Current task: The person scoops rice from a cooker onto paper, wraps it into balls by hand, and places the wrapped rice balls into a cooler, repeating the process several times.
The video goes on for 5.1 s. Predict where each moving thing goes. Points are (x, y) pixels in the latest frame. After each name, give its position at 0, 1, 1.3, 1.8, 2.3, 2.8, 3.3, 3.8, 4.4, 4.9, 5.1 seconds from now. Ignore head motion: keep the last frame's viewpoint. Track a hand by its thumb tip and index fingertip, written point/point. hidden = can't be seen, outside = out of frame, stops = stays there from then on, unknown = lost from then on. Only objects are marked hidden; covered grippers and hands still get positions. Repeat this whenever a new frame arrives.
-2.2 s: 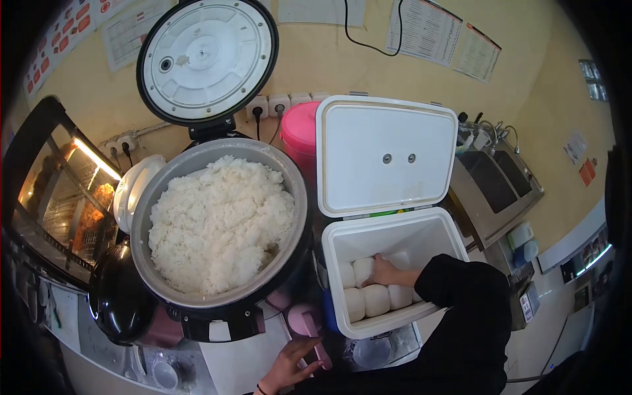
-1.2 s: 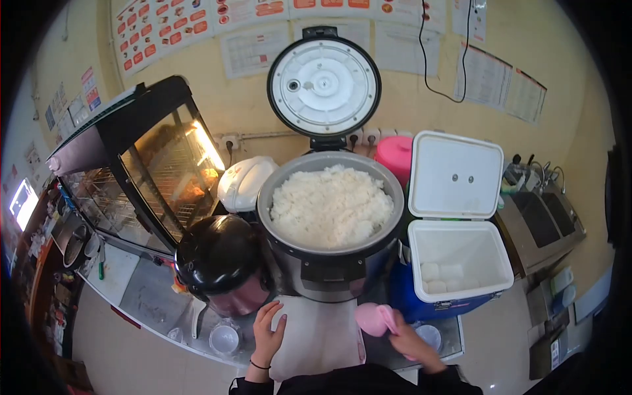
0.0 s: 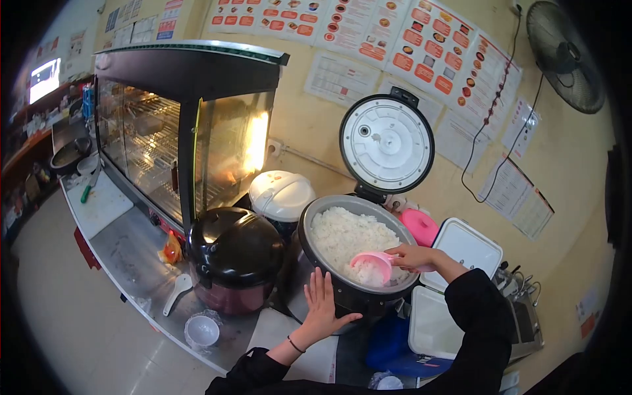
pink rice scoop: (374, 267) (375, 251) (360, 236) (352, 256) (372, 268) (419, 266) (311, 350) (292, 355) (353, 361) (364, 353) (364, 353)
white rice ball: hidden hidden hidden hidden (365, 270) (415, 261) hidden hidden (291, 358) stops
right hand: (392, 264)/(381, 258) (389, 257)/(379, 255) (383, 240)/(370, 220) (370, 260)/(359, 240) (389, 268)/(375, 263) (427, 282)/(420, 292) (321, 363)/(326, 347) (302, 373)/(308, 363) (348, 373)/(361, 368) (318, 351)/(316, 338) (318, 352)/(318, 340)

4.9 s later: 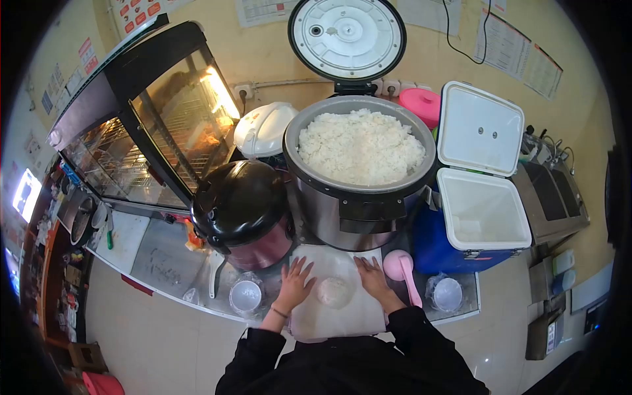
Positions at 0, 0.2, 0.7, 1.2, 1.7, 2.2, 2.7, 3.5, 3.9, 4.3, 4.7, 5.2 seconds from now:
white rice ball: (333, 291) (333, 291) hidden hidden hidden hidden hidden (335, 292) (335, 291) (360, 280) (454, 249) (471, 225)
white wrapping paper sheet: (336, 292) (336, 292) (342, 302) (338, 303) (342, 303) (343, 296) (339, 292) (339, 289) (338, 288) (389, 275) (540, 212) (483, 210)
left hand: (317, 283)/(310, 262) (327, 268)/(326, 252) (337, 303)/(338, 287) (337, 314)/(335, 294) (335, 289)/(330, 287) (333, 291)/(330, 289) (334, 298)/(334, 282) (317, 301)/(318, 289) (329, 306)/(320, 291) (338, 284)/(349, 269) (445, 273)/(446, 236) (456, 247)/(457, 209)
right hand: (363, 272)/(356, 258) (362, 274)/(357, 261) (369, 276)/(367, 265) (368, 311)/(364, 315) (346, 324)/(341, 304) (359, 296)/(369, 284) (349, 306)/(341, 290) (353, 293)/(348, 283) (340, 305)/(349, 282) (366, 261)/(351, 266) (466, 236)/(448, 226) (467, 217)/(464, 219)

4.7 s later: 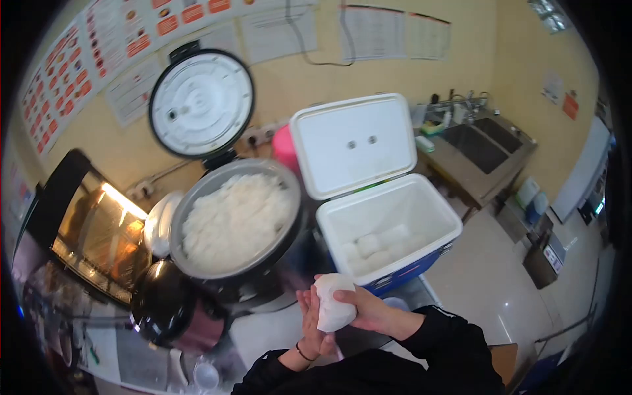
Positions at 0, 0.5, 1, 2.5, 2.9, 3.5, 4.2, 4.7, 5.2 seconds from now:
pink rice scoop: (330, 301) (330, 301) (330, 301) (268, 175) (248, 208) (231, 250) (220, 251) (240, 273) (265, 351)
white rice ball: (334, 301) (392, 234) (390, 238) hidden hidden hidden hidden hidden hidden
white rice ball: hidden hidden hidden hidden hidden hidden (194, 272) (192, 296) (217, 329)
white wrapping paper sheet: (334, 301) (392, 234) (389, 238) hidden hidden hidden hidden hidden hidden
left hand: (330, 329)/(317, 294) (348, 291)/(331, 254) (339, 295)/(323, 262) (262, 363)/(236, 348) (258, 315)/(206, 295) (256, 308)/(204, 290) (256, 307)/(205, 290) (265, 371)/(244, 351) (278, 381)/(251, 360)
right hand: (335, 290)/(320, 280) (383, 229)/(383, 230) (386, 238)/(391, 237) (277, 178)/(279, 165) (256, 205)/(257, 195) (237, 247)/(235, 233) (232, 243)/(233, 243) (271, 283)/(270, 285) (291, 347)/(286, 337)

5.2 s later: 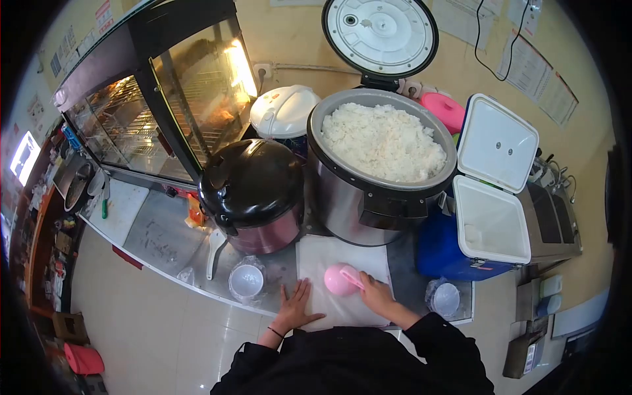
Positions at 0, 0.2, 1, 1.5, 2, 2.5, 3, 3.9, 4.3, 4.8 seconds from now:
pink rice scoop: (344, 279) (342, 281) (402, 272) (406, 265) stops
white rice ball: (395, 233) (384, 248) (352, 289) (352, 289) (352, 289) (352, 289) (352, 289) (352, 289) hidden hidden
white wrapping paper sheet: (343, 283) (343, 283) (343, 283) (343, 283) (347, 289) (349, 299) (345, 303) (345, 306) (346, 304) (352, 294)
left hand: (324, 316)/(308, 284) (324, 315)/(307, 283) (334, 305)/(316, 277) (326, 315)/(313, 289) (338, 267)/(336, 259) (343, 305)/(343, 284) (347, 303)/(340, 288) (343, 303)/(342, 286) (337, 301)/(340, 286) (341, 285)/(335, 283)
right hand: (362, 287)/(363, 274) (358, 295)/(360, 286) (405, 287)/(414, 283) (367, 267)/(361, 253) (373, 272)/(380, 259) (373, 277)/(374, 278) (378, 284)/(370, 285) (342, 319)/(329, 325) (343, 293)/(334, 291) (388, 269)/(393, 258)

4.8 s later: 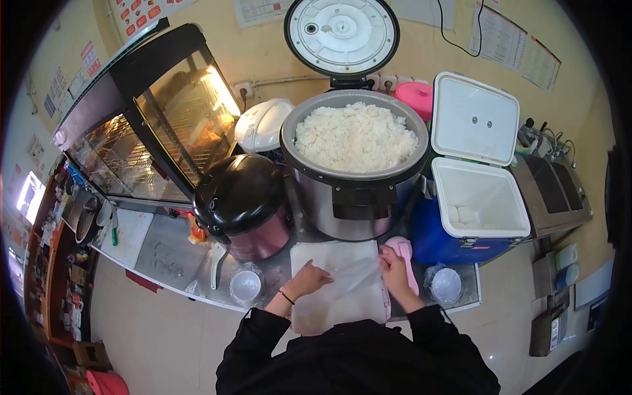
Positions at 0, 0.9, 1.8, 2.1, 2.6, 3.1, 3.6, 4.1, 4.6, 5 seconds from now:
white rice ball: hidden (333, 283) (334, 286) (336, 276) (410, 250) (491, 183) (485, 210) (478, 218) stops
white wrapping paper sheet: (340, 286) (334, 284) (335, 288) (336, 277) (404, 253) (489, 185) (484, 212) (478, 220) stops
left hand: (332, 281)/(328, 280) (325, 303)/(319, 287) (329, 306)/(318, 287) (319, 287)/(318, 274) (395, 262)/(394, 237) (474, 226)/(471, 193) (468, 229)/(466, 197) stops
right hand: (377, 261)/(381, 249) (361, 291)/(354, 283) (348, 298)/(348, 275) (346, 266)/(336, 274) (414, 232)/(393, 234) (486, 186)/(488, 178) (486, 213)/(483, 201) (481, 219)/(479, 219) (474, 229)/(473, 216) (477, 228)/(470, 213)

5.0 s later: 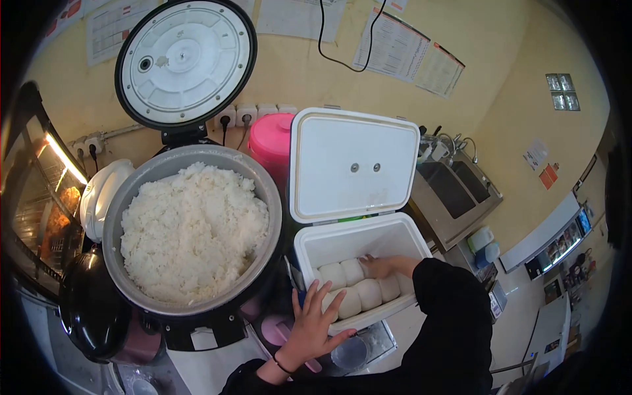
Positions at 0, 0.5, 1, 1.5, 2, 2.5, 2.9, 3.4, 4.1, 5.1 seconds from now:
pink rice scoop: (279, 332) (281, 332) (287, 261) (211, 181) (201, 229) (196, 249) (192, 253) (239, 211) (235, 364) (225, 365)
left hand: (355, 332)/(342, 293) (208, 383)/(195, 371) (210, 388)/(191, 372) outside/(189, 390) (214, 357)/(139, 324) (215, 356)/(136, 329) (215, 358)/(136, 330) (210, 382)/(183, 363) unknown
right hand: (373, 277)/(361, 260) (297, 363)/(291, 345) (316, 317)/(318, 293) (205, 193)/(213, 182) (199, 253)/(195, 225) (190, 276)/(180, 254) (185, 286)/(178, 266) (242, 279)/(236, 274) (248, 383)/(242, 368) (241, 381)/(229, 372)

